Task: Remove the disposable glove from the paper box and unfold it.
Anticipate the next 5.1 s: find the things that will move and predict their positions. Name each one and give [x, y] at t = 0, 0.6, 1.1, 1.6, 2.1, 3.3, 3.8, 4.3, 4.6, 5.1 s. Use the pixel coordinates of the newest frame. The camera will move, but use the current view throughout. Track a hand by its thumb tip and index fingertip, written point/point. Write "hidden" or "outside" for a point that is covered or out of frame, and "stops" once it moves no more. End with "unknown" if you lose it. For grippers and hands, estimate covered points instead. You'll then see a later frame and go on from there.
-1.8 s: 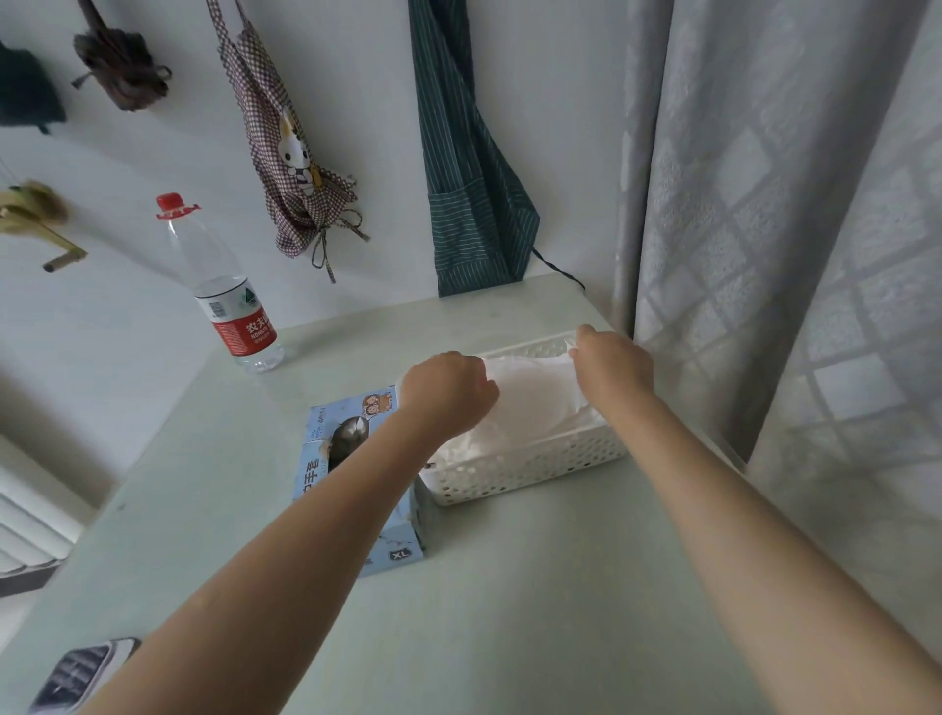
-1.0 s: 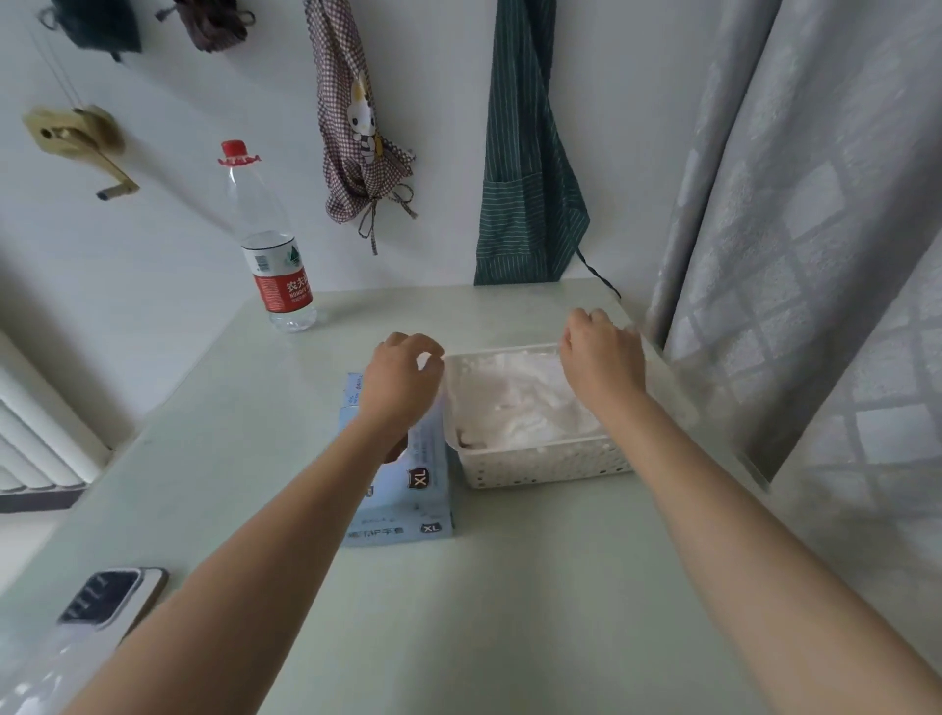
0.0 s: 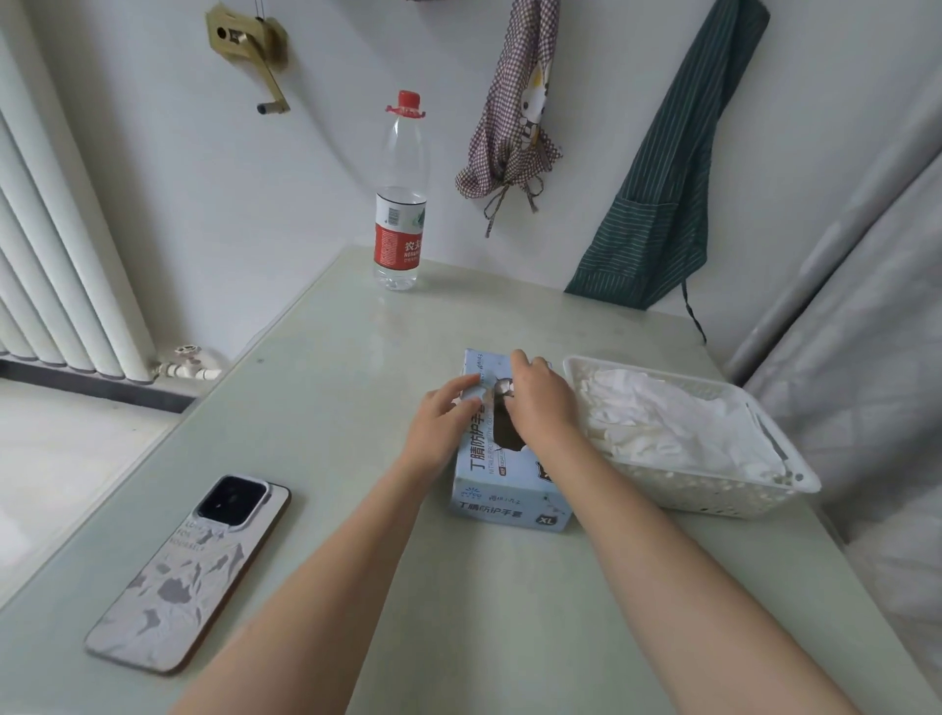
white disposable glove: [503, 388] [525, 398] [537, 405] [554, 422] [557, 405] [593, 407] [606, 407] [670, 443] [719, 448] [863, 529]
left hand: [480, 399]/[484, 377] [484, 401]/[487, 380] [483, 404]/[488, 381] [513, 392]/[517, 377] [523, 355]/[512, 382] [531, 340]/[538, 360] [531, 331]/[517, 342] [598, 376]/[621, 339] [615, 347]/[602, 318] [635, 401]/[624, 384]
right hand: [522, 388]/[519, 371] [571, 392]/[564, 400] [579, 386]/[573, 393] [582, 403]/[579, 409] [521, 479]/[554, 443] [511, 461]/[560, 414] [602, 415]/[619, 388] [622, 374]/[621, 329] [667, 364]/[648, 331] [732, 338]/[703, 308]

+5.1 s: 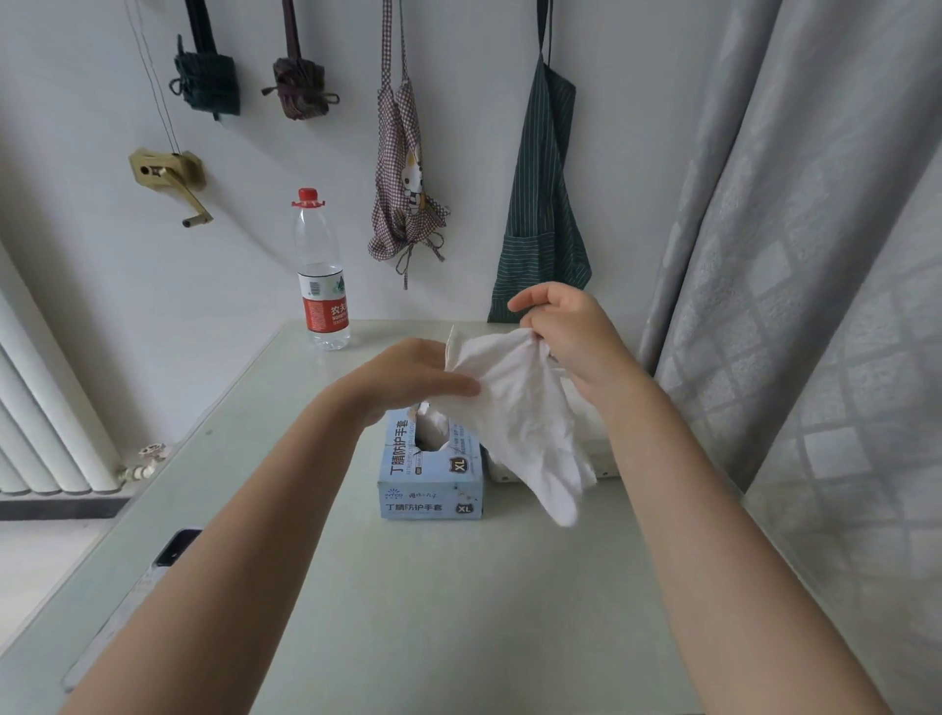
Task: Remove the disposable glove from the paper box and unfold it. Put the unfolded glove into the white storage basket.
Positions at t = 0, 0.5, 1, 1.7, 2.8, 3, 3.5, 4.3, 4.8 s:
white disposable glove: [518, 410] [490, 412] [490, 383] [534, 331] [555, 384] [555, 384] [555, 384] [555, 384] hidden
white disposable glove: [431, 427] [431, 427] [431, 427] [431, 427] [431, 427] [431, 427] [425, 410] [438, 381] [461, 343]
left hand: [479, 386]/[478, 377] [486, 346]/[507, 333] [469, 372]/[483, 342] [493, 309]/[490, 294] [485, 350]/[486, 351] [402, 383]/[411, 383] [402, 408]/[408, 399] [431, 431]/[422, 449] [460, 353]/[441, 319]
right hand: [537, 325]/[510, 308] [481, 304]/[498, 336] [496, 340]/[488, 339] [586, 313]/[592, 334] [556, 346]/[560, 347] [466, 372]/[464, 378] [447, 379]/[443, 390] [468, 342]/[463, 349] [482, 307]/[474, 309]

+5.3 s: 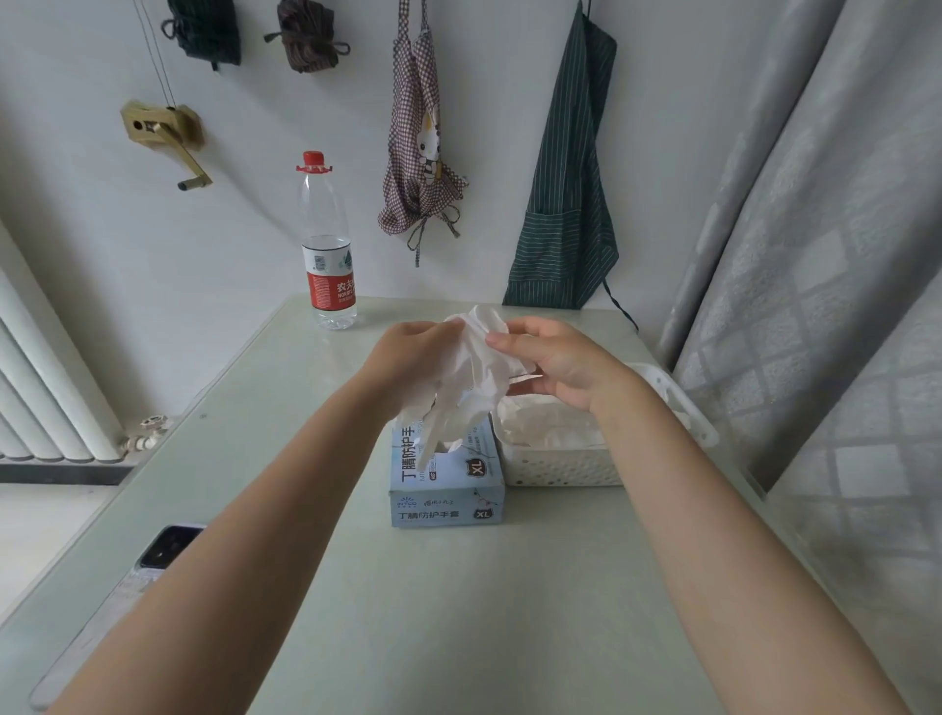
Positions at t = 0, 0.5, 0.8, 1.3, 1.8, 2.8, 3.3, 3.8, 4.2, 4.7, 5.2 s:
white disposable glove: [465, 372] [488, 378] [487, 371] [481, 391] [559, 363] [601, 403] stops
white disposable glove: [445, 430] [445, 430] [445, 430] [445, 430] [445, 430] [445, 430] [445, 430] [434, 406] [455, 382] [448, 390] [456, 367]
left hand: [460, 325]/[464, 347] [474, 358]/[473, 371] [468, 363]/[458, 371] [486, 329]/[487, 333] [491, 348]/[489, 359] [564, 358]/[552, 342] [425, 390]/[436, 396] [447, 433]/[441, 389] [455, 416]/[423, 357] [443, 337]/[440, 343] [462, 325]/[447, 325]
right hand: [488, 339]/[487, 338] [503, 287]/[501, 328] [529, 304]/[529, 316] [490, 290]/[516, 306] [610, 303]/[625, 321] [634, 350]/[637, 343] [446, 411]/[445, 414] [447, 408]/[440, 409] [466, 327]/[461, 336] [450, 319]/[458, 340] [495, 313]/[489, 304]

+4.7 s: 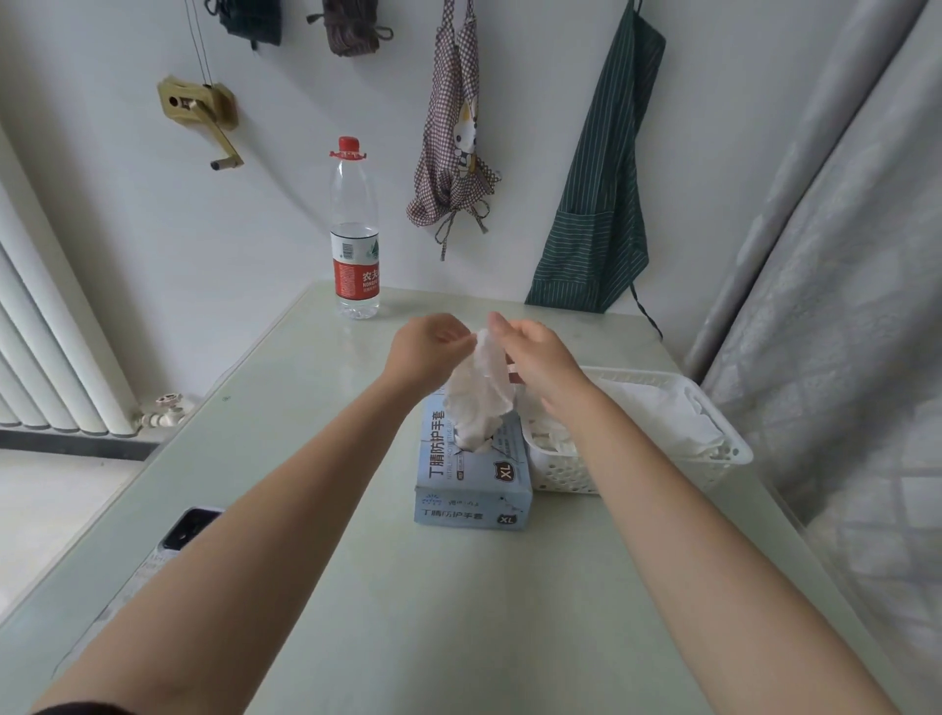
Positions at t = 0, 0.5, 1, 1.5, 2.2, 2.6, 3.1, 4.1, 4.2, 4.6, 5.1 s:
white disposable glove: [478, 389] [487, 367] [519, 327] [527, 375] [587, 359] [627, 408] [652, 417] [639, 416] stops
white disposable glove: hidden hidden [460, 414] [460, 414] [460, 414] [460, 414] [460, 414] [464, 410] [471, 394] [484, 391] [491, 379]
left hand: [474, 334]/[470, 341] [495, 324]/[478, 322] [509, 266]/[499, 283] [465, 380]/[486, 381] [524, 334]/[521, 343] [599, 354]/[598, 347] [649, 454]/[622, 398] [456, 363]/[452, 367] [452, 349]/[455, 351] [452, 350]/[460, 352] [471, 329]/[474, 327]
right hand: [485, 317]/[489, 339] [529, 314]/[523, 304] [577, 239]/[536, 273] [557, 298]/[583, 325] [641, 310]/[627, 322] [682, 367]/[687, 382] [693, 396]/[695, 387] [470, 396]/[476, 394] [483, 367]/[485, 382] [499, 361]/[500, 368] [509, 321]/[514, 334]

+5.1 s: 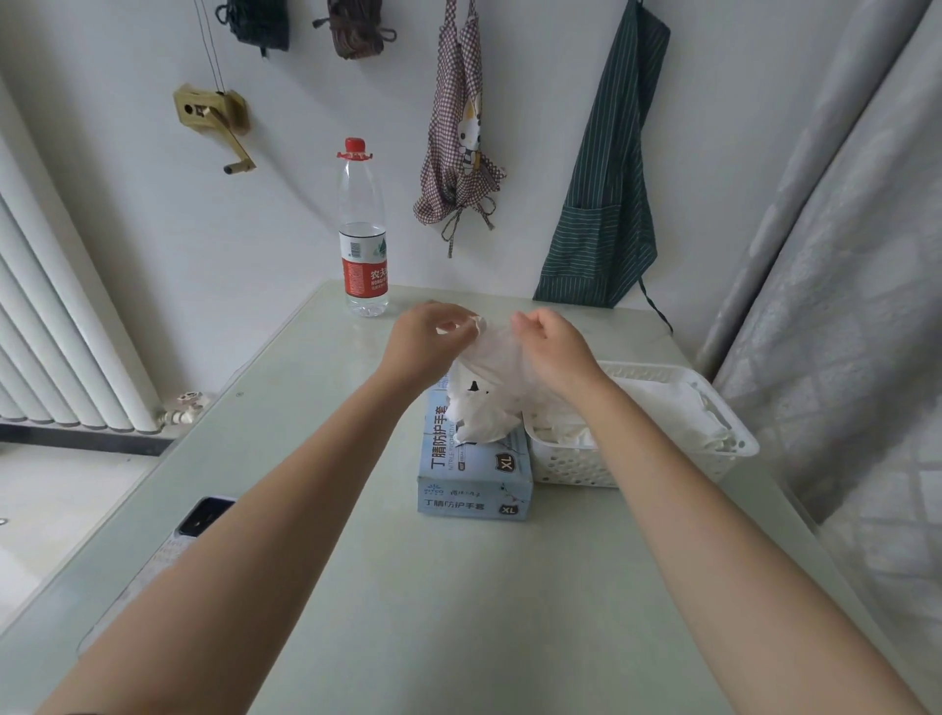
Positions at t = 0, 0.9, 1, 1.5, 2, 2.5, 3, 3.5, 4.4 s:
white disposable glove: [493, 372] [590, 356] [585, 348] [633, 409] [644, 411] [650, 409] [650, 409] hidden hidden
white disposable glove: hidden [486, 412] [486, 412] [486, 412] [486, 412] [486, 412] [487, 387] [485, 377] [556, 424]
left hand: [472, 322]/[475, 321] [546, 358]/[554, 367] [524, 328]/[533, 338] [640, 372]/[633, 351] [625, 428]/[612, 393] [507, 353]/[511, 362] [465, 367]/[483, 359] [480, 319]/[479, 337] [534, 357]/[542, 361]
right hand: [510, 314]/[516, 327] [655, 286]/[655, 295] [659, 295]/[646, 302] [689, 379]/[679, 385] [729, 404]/[719, 385] [535, 361]/[541, 375] [502, 350]/[498, 361] [515, 296]/[502, 335] [543, 308]/[546, 314]

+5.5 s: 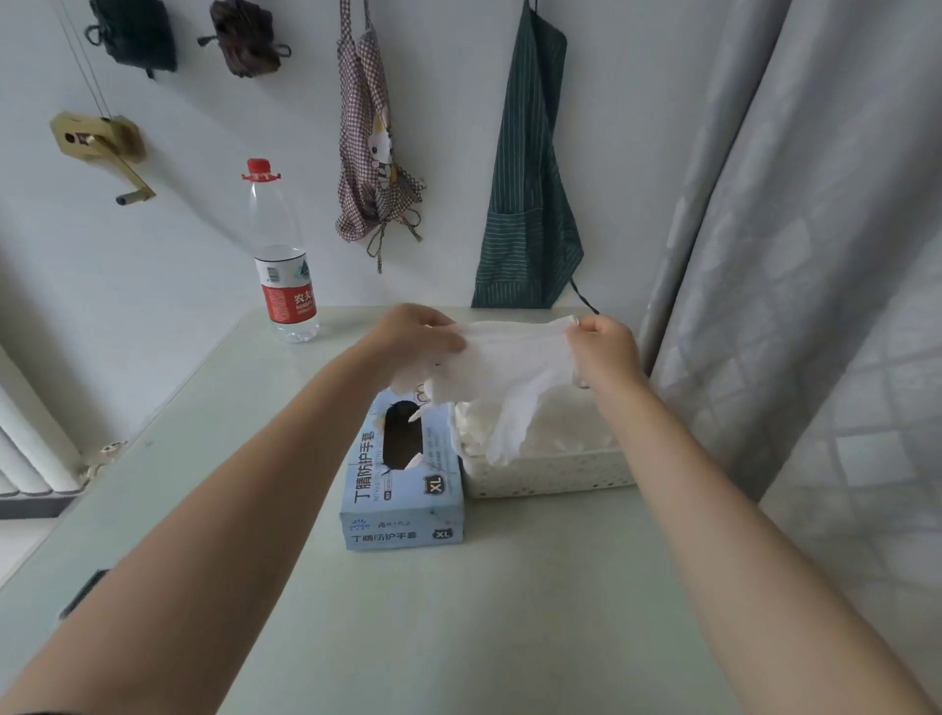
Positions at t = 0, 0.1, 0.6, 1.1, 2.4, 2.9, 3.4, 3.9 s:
white disposable glove: [508, 369] [531, 374] [588, 406] [559, 412] [537, 415] stops
white disposable glove: hidden hidden hidden hidden hidden [413, 442] [410, 436] [396, 418]
left hand: [460, 337]/[460, 333] [482, 337]/[484, 326] [572, 448]/[561, 385] [561, 445]/[545, 379] [366, 443]/[373, 415] [372, 446]/[375, 422] [390, 448]/[379, 419] [389, 446]/[373, 418]
right hand: [574, 319]/[566, 332] [598, 334]/[593, 350] [620, 364]/[624, 365] [565, 386]/[576, 376] [427, 444]/[417, 458] [445, 390]/[439, 397] [411, 376]/[409, 383] [440, 354]/[436, 360]

